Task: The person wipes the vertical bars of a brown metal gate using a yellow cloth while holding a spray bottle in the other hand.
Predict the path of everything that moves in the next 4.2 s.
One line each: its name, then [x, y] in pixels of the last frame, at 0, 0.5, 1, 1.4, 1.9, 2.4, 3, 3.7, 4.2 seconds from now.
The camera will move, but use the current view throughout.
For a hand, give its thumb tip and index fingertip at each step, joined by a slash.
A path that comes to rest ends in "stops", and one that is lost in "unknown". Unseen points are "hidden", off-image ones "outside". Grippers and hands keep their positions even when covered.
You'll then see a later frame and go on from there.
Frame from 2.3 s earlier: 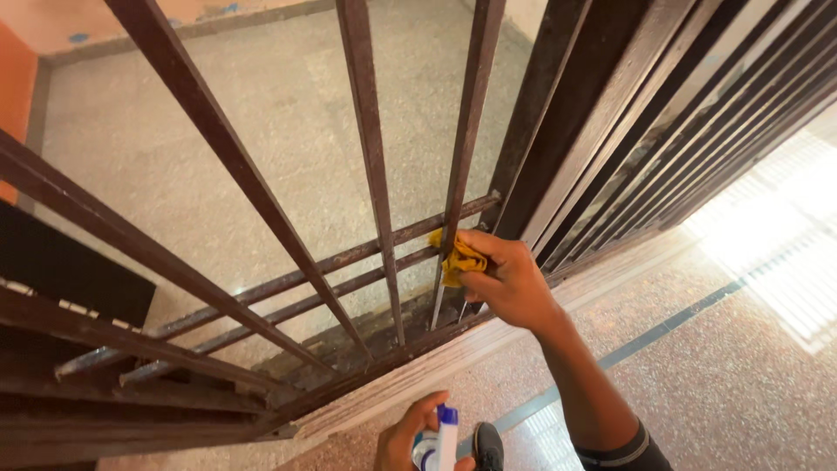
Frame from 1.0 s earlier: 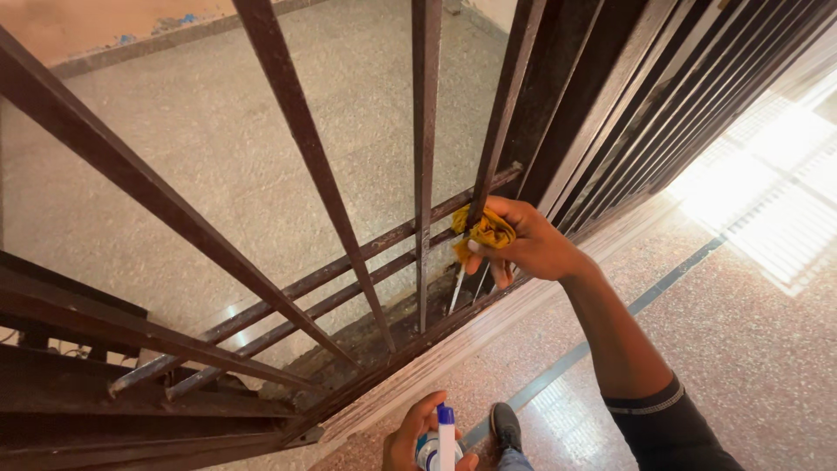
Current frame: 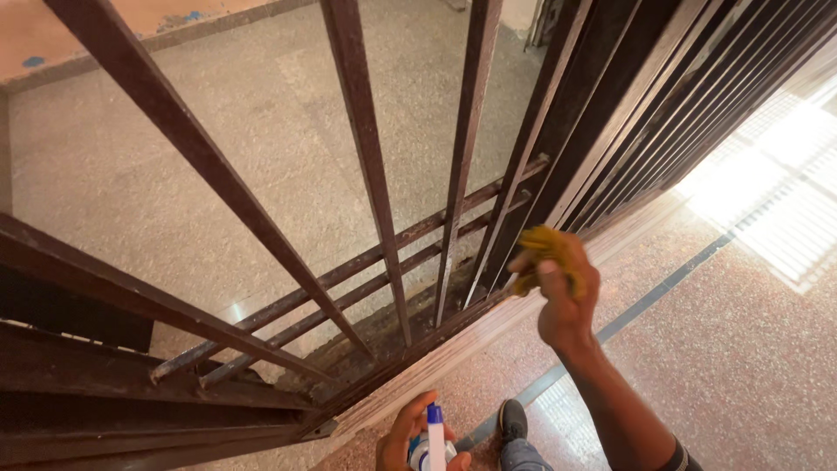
yellow cloth: [549, 256] [436, 254] [454, 259] [403, 292] [403, 274] [453, 276] [420, 286] [441, 235] [430, 231]
spray bottle with blue nozzle: [432, 445] [425, 454] [417, 451] [421, 456] [418, 457] [415, 457] [422, 452] [433, 447] [431, 445]
left hand: [463, 445]/[431, 388] [458, 451]/[427, 392] [445, 453]/[415, 395] [453, 458]/[422, 396] [446, 458]/[416, 400] [441, 455]/[411, 400] [451, 456]/[420, 396] [459, 451]/[434, 394] [458, 446]/[431, 389]
right hand: [556, 248]/[540, 231] [421, 271]/[425, 247] [441, 274]/[453, 247] [393, 315]/[375, 264] [399, 288]/[399, 264] [435, 291]/[450, 254] [423, 303]/[411, 243] [419, 254]/[403, 220] [448, 258]/[418, 224]

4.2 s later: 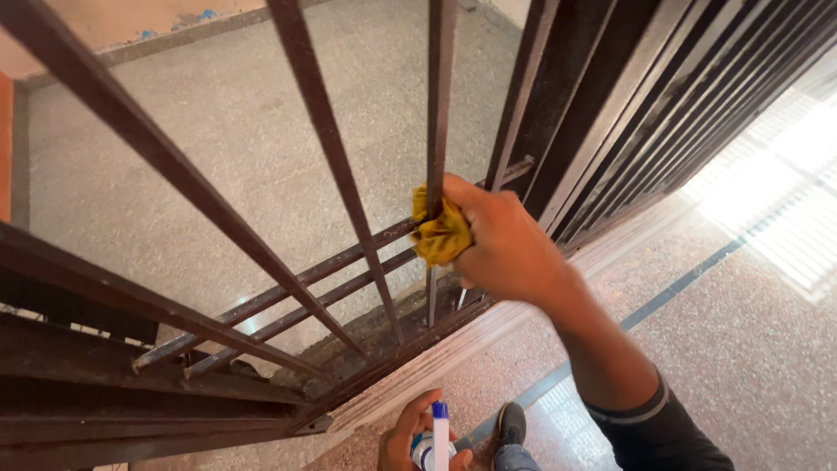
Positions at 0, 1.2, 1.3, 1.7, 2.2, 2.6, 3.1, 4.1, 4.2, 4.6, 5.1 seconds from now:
yellow cloth: [439, 229] [502, 206] [506, 202] [533, 208] [522, 203] [586, 249] [527, 183] [448, 303] [408, 315] [338, 290] [374, 362]
spray bottle with blue nozzle: [434, 444] [427, 445] [428, 445] [430, 440] [488, 437] [514, 426] [544, 434] outside outside outside outside
left hand: [461, 446]/[436, 388] [458, 447]/[429, 395] [457, 451]/[429, 393] [459, 440]/[429, 387] [517, 442]/[481, 389] [530, 433]/[503, 383] [556, 435]/[522, 392] outside/[416, 443] outside/[406, 455] outside outside
right hand: [457, 257]/[428, 222] [507, 220]/[502, 171] [485, 214]/[478, 201] [524, 215]/[518, 201] [521, 231]/[532, 171] [585, 270]/[575, 231] [530, 206]/[535, 161] [443, 301]/[451, 286] [413, 328]/[421, 294] [347, 323]/[343, 268] [387, 365]/[379, 332]

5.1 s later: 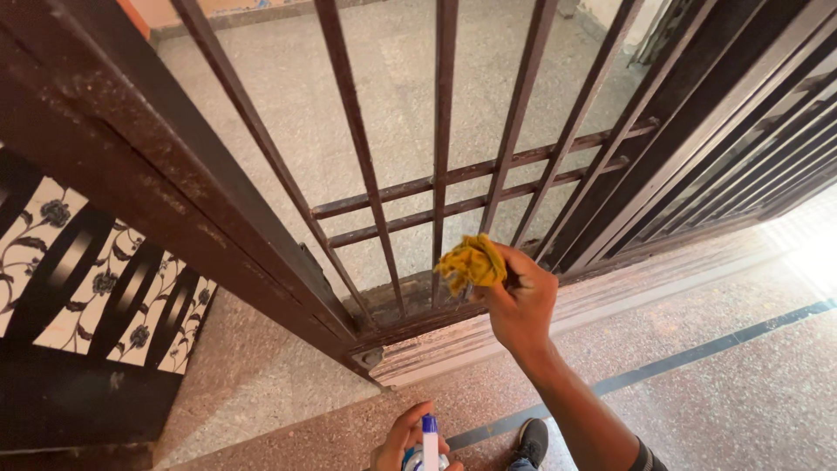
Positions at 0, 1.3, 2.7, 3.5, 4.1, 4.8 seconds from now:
yellow cloth: [472, 264] [435, 239] [404, 223] [360, 249] [344, 226] [480, 237]
left hand: [456, 457]/[425, 401] [439, 456]/[426, 407] [464, 460]/[433, 404] [450, 449]/[439, 404] [460, 461]/[433, 409] [455, 459]/[435, 408]
right hand: [482, 270]/[482, 240] [441, 240]/[427, 214] [413, 248]/[408, 227] [363, 264]/[353, 219] [332, 270]/[348, 203] [482, 254]/[485, 237]

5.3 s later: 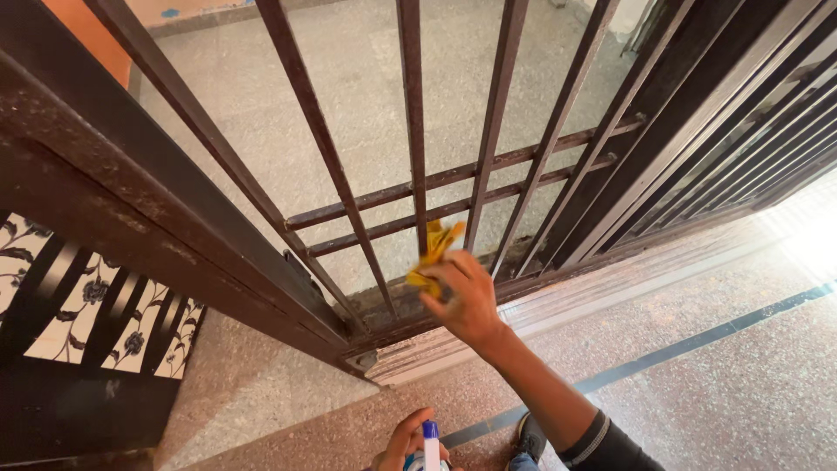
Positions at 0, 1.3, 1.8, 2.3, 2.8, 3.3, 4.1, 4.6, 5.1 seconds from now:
yellow cloth: [434, 255] [457, 294] [465, 267] [491, 259] [500, 269] [551, 186] [604, 208] [562, 154] [561, 192]
spray bottle with blue nozzle: [429, 453] [454, 434] [448, 435] [444, 433] [444, 431] [474, 427] [460, 382] [449, 379] [450, 373]
left hand: [432, 457]/[422, 414] [457, 417]/[457, 392] [449, 416]/[445, 392] [450, 418]/[447, 389] [449, 418]/[449, 392] [475, 438]/[474, 391] [460, 396]/[464, 353] [450, 385]/[466, 349] [448, 382]/[461, 341]
right hand: [423, 291]/[425, 272] [462, 289]/[468, 277] [473, 281]/[479, 267] [492, 267]/[504, 254] [497, 277]/[504, 262] [534, 169]/[570, 157] [593, 179]/[603, 179] [550, 140]/[560, 139] [549, 156]/[566, 147]

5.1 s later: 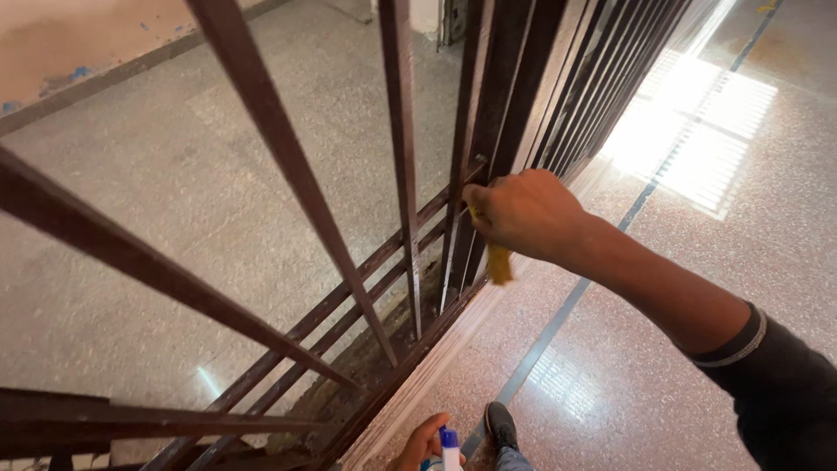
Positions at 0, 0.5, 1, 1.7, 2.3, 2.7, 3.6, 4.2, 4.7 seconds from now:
yellow cloth: [496, 253] [530, 229] [526, 236] [502, 248] [494, 284] [521, 248] [448, 276] [450, 335] [451, 328]
spray bottle with blue nozzle: [449, 454] [462, 435] [499, 431] [505, 448] [508, 450] [515, 448] [514, 456] [540, 460] outside
left hand: [451, 466]/[442, 411] [474, 451]/[462, 395] [510, 432]/[490, 388] [518, 459]/[485, 407] [519, 461]/[490, 409] [528, 467]/[494, 409] [533, 461]/[492, 416] [567, 450]/[504, 408] [561, 458]/[499, 422]
right hand: [471, 222]/[480, 202] [537, 227]/[543, 212] [544, 225]/[548, 211] [498, 230]/[507, 223] [493, 268]/[500, 262] [534, 261]/[535, 233] [454, 286]/[447, 254] [456, 341]/[445, 332] [460, 339]/[450, 321]

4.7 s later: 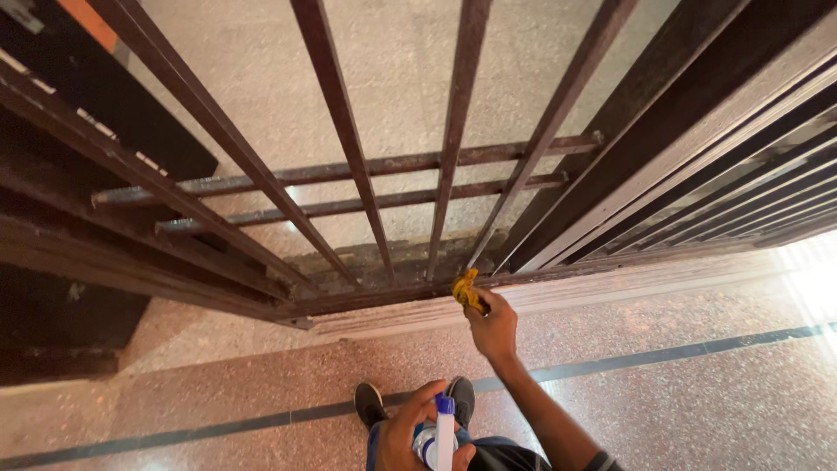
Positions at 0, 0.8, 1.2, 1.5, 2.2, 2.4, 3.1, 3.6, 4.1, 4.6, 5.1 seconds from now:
yellow cloth: [467, 290] [406, 284] [434, 274] [430, 284] [454, 316] [407, 318] [380, 297] [368, 281] [354, 284] [369, 278] [348, 305]
spray bottle with blue nozzle: [438, 440] [323, 397] [307, 396] [304, 395] [304, 397] [304, 399] [298, 405] [298, 415] [300, 414] [291, 415] [274, 415]
left hand: [465, 447]/[440, 382] [346, 414]/[343, 345] [327, 411]/[332, 347] [326, 410]/[331, 345] [326, 414]/[331, 347] [325, 416]/[331, 347] [321, 415]/[320, 349] [320, 430]/[321, 363] [322, 427]/[321, 358] [318, 426]/[310, 358] [303, 424]/[294, 356]
right hand: [467, 305]/[470, 284] [408, 296]/[411, 270] [444, 275]/[446, 263] [426, 292]/[434, 277] [453, 317]/[461, 312] [417, 318]/[423, 306] [384, 299]/[398, 284] [384, 296]/[373, 268] [368, 288]/[364, 272] [383, 298]/[385, 291] [348, 305]/[359, 294]

